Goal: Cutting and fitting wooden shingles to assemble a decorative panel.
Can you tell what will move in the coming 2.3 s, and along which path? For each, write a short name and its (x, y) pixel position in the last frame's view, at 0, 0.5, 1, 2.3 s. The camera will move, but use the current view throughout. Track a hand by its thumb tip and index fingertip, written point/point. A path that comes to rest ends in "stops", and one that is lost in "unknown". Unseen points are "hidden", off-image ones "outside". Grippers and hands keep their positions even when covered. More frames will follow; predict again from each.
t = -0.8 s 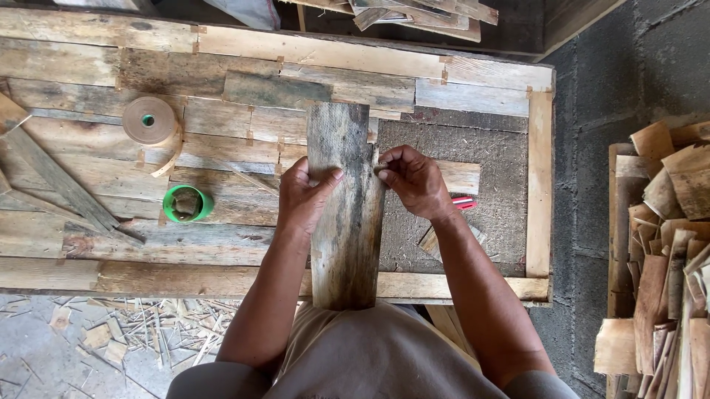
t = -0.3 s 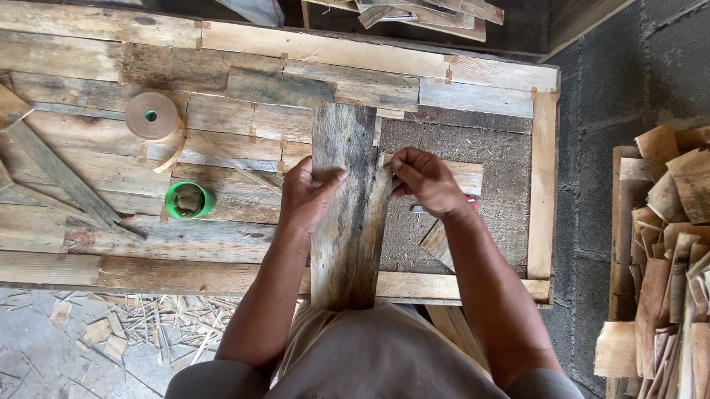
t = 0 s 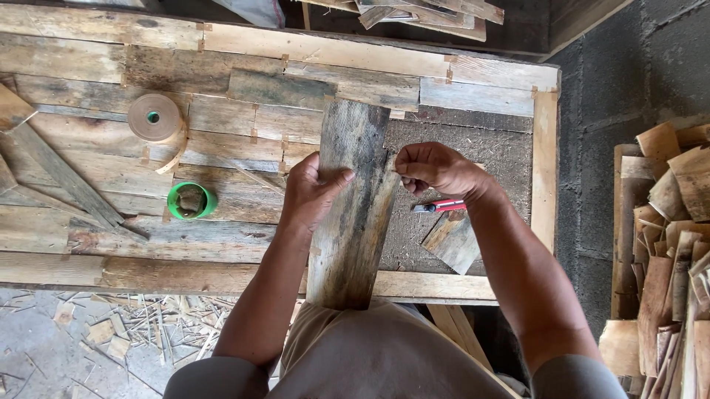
left hand: (352, 173)/(341, 170) (367, 181)/(360, 169) (357, 170)/(348, 166) (343, 175)/(335, 170)
right hand: (400, 172)/(401, 177) (413, 181)/(415, 187) (423, 178)/(411, 166) (381, 177)/(376, 181)

